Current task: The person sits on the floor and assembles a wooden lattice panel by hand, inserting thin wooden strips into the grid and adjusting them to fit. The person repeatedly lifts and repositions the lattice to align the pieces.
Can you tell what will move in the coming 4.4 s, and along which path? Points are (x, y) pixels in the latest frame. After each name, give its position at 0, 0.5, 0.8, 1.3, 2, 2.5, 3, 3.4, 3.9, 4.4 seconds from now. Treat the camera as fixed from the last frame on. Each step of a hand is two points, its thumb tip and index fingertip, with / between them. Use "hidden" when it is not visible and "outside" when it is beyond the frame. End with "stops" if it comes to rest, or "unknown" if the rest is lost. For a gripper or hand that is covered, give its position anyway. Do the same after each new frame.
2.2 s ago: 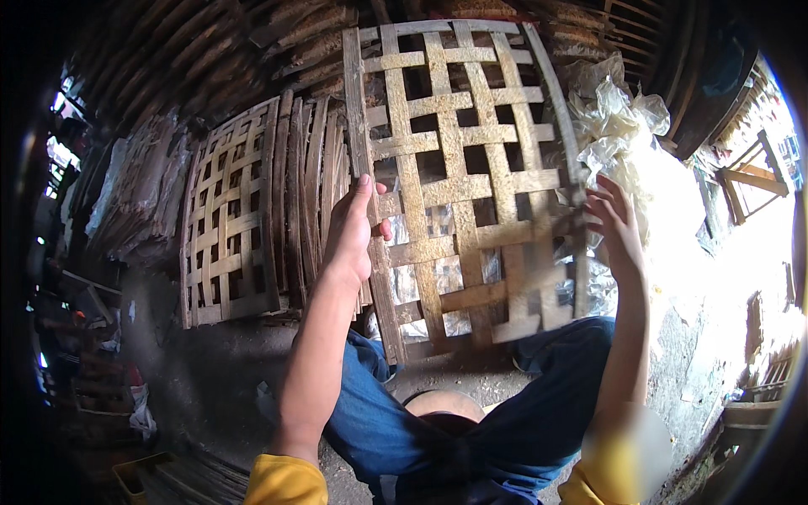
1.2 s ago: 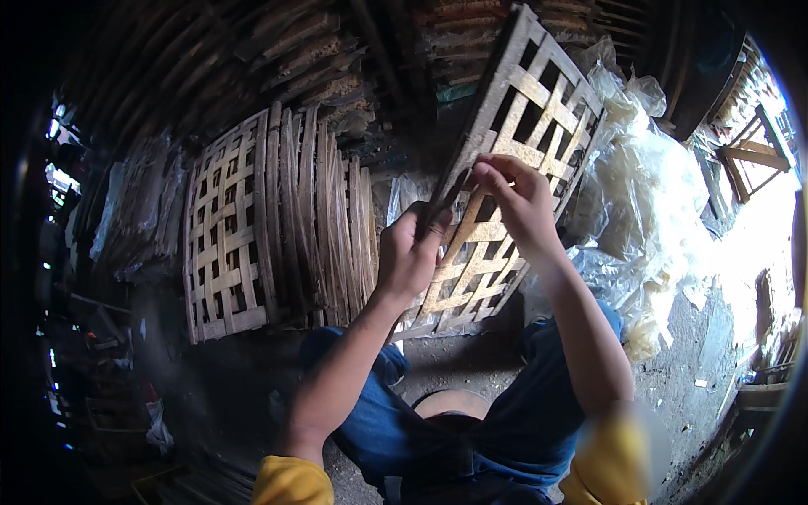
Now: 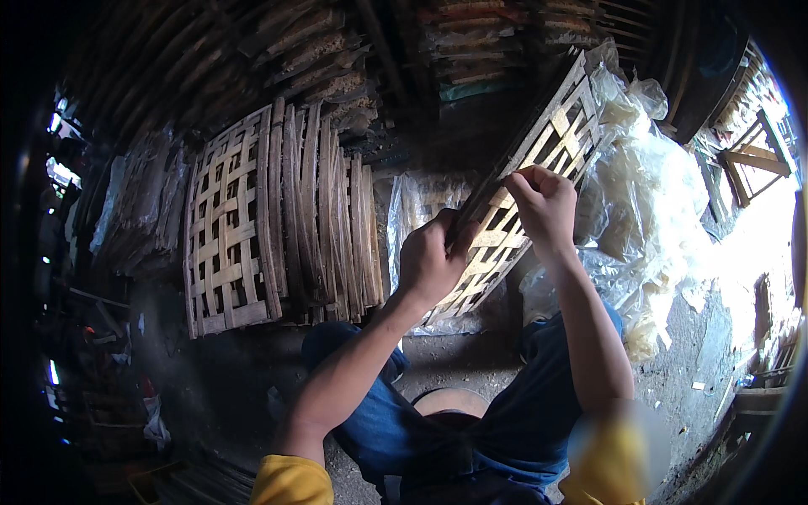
woven bamboo lattice panel with wooden frame: (515, 199) (504, 169) (458, 161) (452, 149) (503, 157) (501, 157) (466, 160) (474, 157) (497, 157) (441, 145)
left hand: (476, 226)/(462, 228) (425, 188)/(430, 204) (349, 167)/(372, 176) (341, 177)/(373, 180) (412, 189)/(433, 200) (410, 192)/(434, 200) (348, 174)/(371, 175) (359, 180)/(385, 180) (405, 185)/(421, 184) (328, 173)/(349, 166)
right hand: (511, 179)/(509, 179) (619, 157)/(605, 165) (637, 168)/(633, 159) (559, 174)/(563, 157) (450, 221)/(451, 211) (452, 220)/(454, 213) (626, 160)/(629, 158) (441, 252)/(440, 229) (429, 224)/(426, 229) (552, 176)/(560, 178)

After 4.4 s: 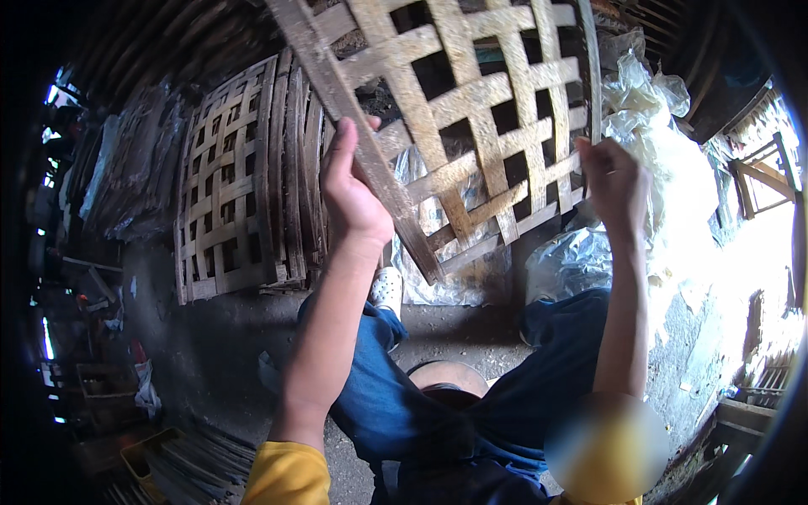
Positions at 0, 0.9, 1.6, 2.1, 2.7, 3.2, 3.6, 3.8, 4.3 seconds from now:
woven bamboo lattice panel with wooden frame: (472, 101) (514, 109) (459, 103) (473, 114) (504, 93) (456, 113) (456, 104) (456, 93) (451, 93)
left hand: (340, 121)/(365, 115) (405, 136)/(428, 137) (330, 127)/(354, 123) (335, 145)/(364, 142) (370, 172)/(395, 160) (319, 150)/(344, 134) (322, 146)/(346, 129) (323, 145)/(348, 129) (324, 147)/(353, 140)
right hand: (583, 152)/(590, 155) (444, 210)/(445, 198) (649, 147)/(646, 158) (594, 140)/(607, 137) (595, 140)/(603, 145) (634, 157)/(638, 160) (590, 152)/(594, 141) (586, 150)/(589, 139) (571, 154)/(576, 149)

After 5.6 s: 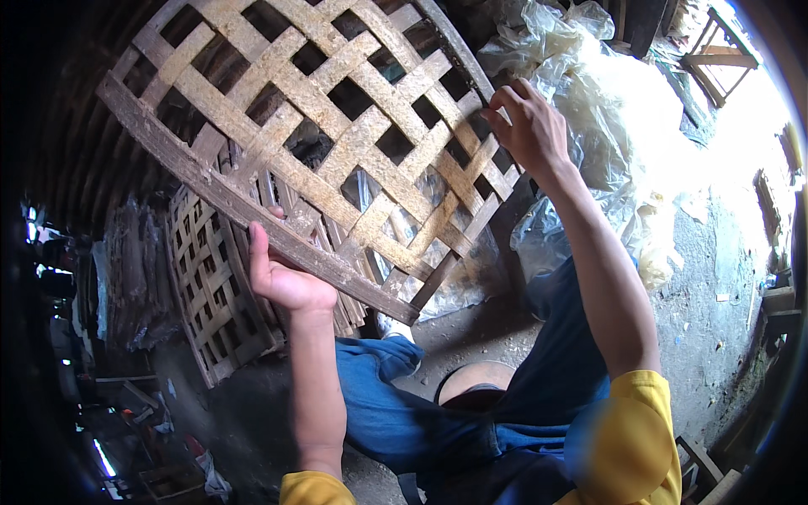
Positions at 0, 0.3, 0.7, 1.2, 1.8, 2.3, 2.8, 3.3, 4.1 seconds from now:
woven bamboo lattice panel with wooden frame: (341, 124) (335, 128) (336, 131) (335, 130) (333, 131) (343, 133) (335, 129) (347, 123) (377, 100)
left hand: (247, 226)/(272, 208) (247, 226)/(272, 210) (245, 230)/(271, 211) (239, 233)/(264, 213) (241, 233)/(262, 212) (248, 228)/(263, 206) (253, 228)/(270, 209) (252, 228)/(275, 208) (299, 217)/(321, 207)
right hand: (487, 114)/(497, 107) (492, 133)/(500, 126) (490, 117)/(505, 105) (496, 121)/(503, 106) (548, 139)/(538, 110) (508, 113)/(509, 95) (501, 111)/(501, 105) (522, 94)/(539, 68) (493, 99)/(492, 83)

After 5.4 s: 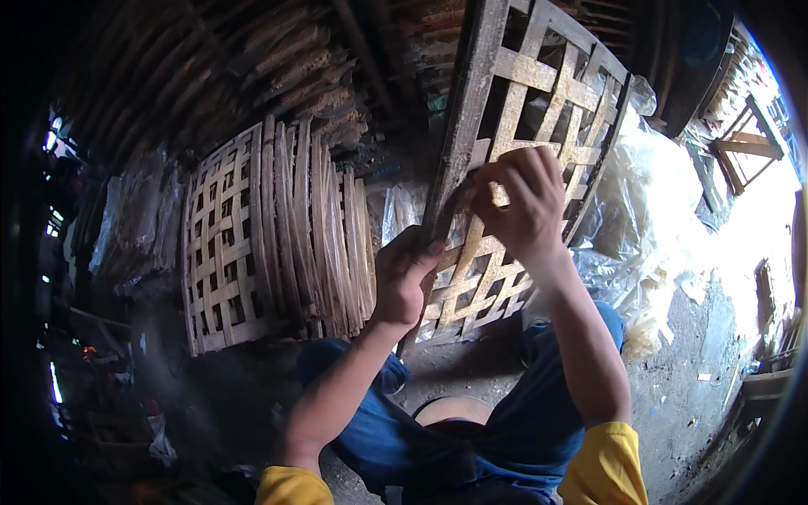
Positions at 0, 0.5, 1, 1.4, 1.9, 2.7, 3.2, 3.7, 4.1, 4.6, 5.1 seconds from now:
woven bamboo lattice panel with wooden frame: (530, 164) (489, 154) (504, 153) (510, 156) (494, 152) (530, 159) (513, 149) (500, 150) (523, 170) (573, 236) (552, 239)
left hand: (434, 242)/(440, 248) (408, 223)/(417, 223) (425, 221)/(430, 234) (429, 225)/(433, 238) (398, 223)/(409, 217) (402, 267)/(413, 232) (388, 260)/(405, 240) (365, 240)/(384, 228) (402, 257)/(408, 246) (479, 323)/(466, 295) (495, 334)/(480, 302)
right hand: (489, 185)/(485, 175) (587, 155)/(596, 141) (453, 193)/(456, 180) (456, 197)/(461, 187) (593, 156)/(600, 144) (613, 150)/(626, 135) (600, 153)/(605, 143) (648, 153)/(639, 148) (621, 151)/(626, 150) (606, 163)/(615, 166) (607, 168)/(615, 166)

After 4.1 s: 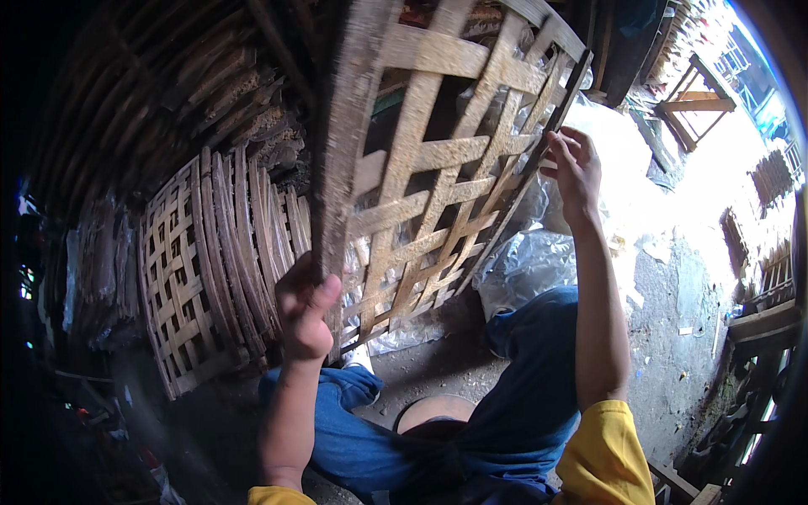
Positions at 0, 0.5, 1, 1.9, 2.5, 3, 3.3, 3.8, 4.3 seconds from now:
woven bamboo lattice panel with wooden frame: (447, 172) (511, 228) (491, 234) (394, 161) (438, 170) (469, 187) (428, 181) (406, 162) (448, 169)
left hand: (333, 281)/(340, 268) (422, 333)/(404, 308) (440, 341)/(420, 312) (300, 238)/(315, 241) (334, 260)/(336, 258) (366, 293)/(346, 286) (334, 270)/(337, 265) (309, 259)/(319, 248) (334, 281)/(339, 267)
right hand: (552, 133)/(559, 130) (541, 147)/(552, 149) (542, 152)/(551, 149) (561, 137)/(563, 132) (542, 126)/(552, 115) (559, 133)/(562, 129) (551, 134)/(554, 132) (551, 134)/(559, 128) (553, 131)/(560, 123)

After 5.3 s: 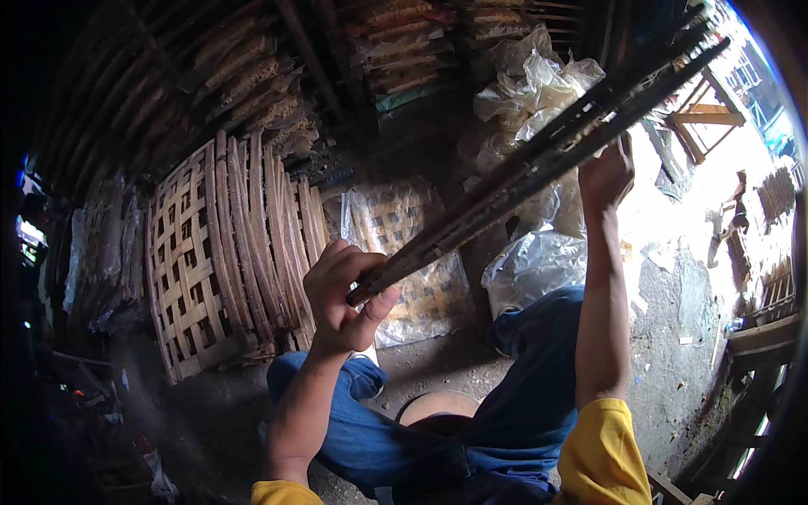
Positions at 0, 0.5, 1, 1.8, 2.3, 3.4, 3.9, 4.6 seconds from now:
woven bamboo lattice panel with wooden frame: (518, 179) (454, 174) (404, 144) (413, 150) (407, 155) (427, 152) (391, 172) (330, 178)
left hand: (400, 292)/(382, 266) (347, 254)/(352, 251) (293, 241)/(314, 231) (300, 240)/(322, 228) (301, 241)/(320, 229) (310, 251)/(330, 236) (274, 237)/(298, 225) (239, 221)/(270, 217)
right hand: (586, 133)/(595, 127) (586, 139)/(587, 137) (542, 144)/(558, 127) (528, 133)/(537, 123) (557, 132)/(559, 127) (537, 139)/(538, 128) (556, 149)/(569, 130) (405, 278)/(392, 262)

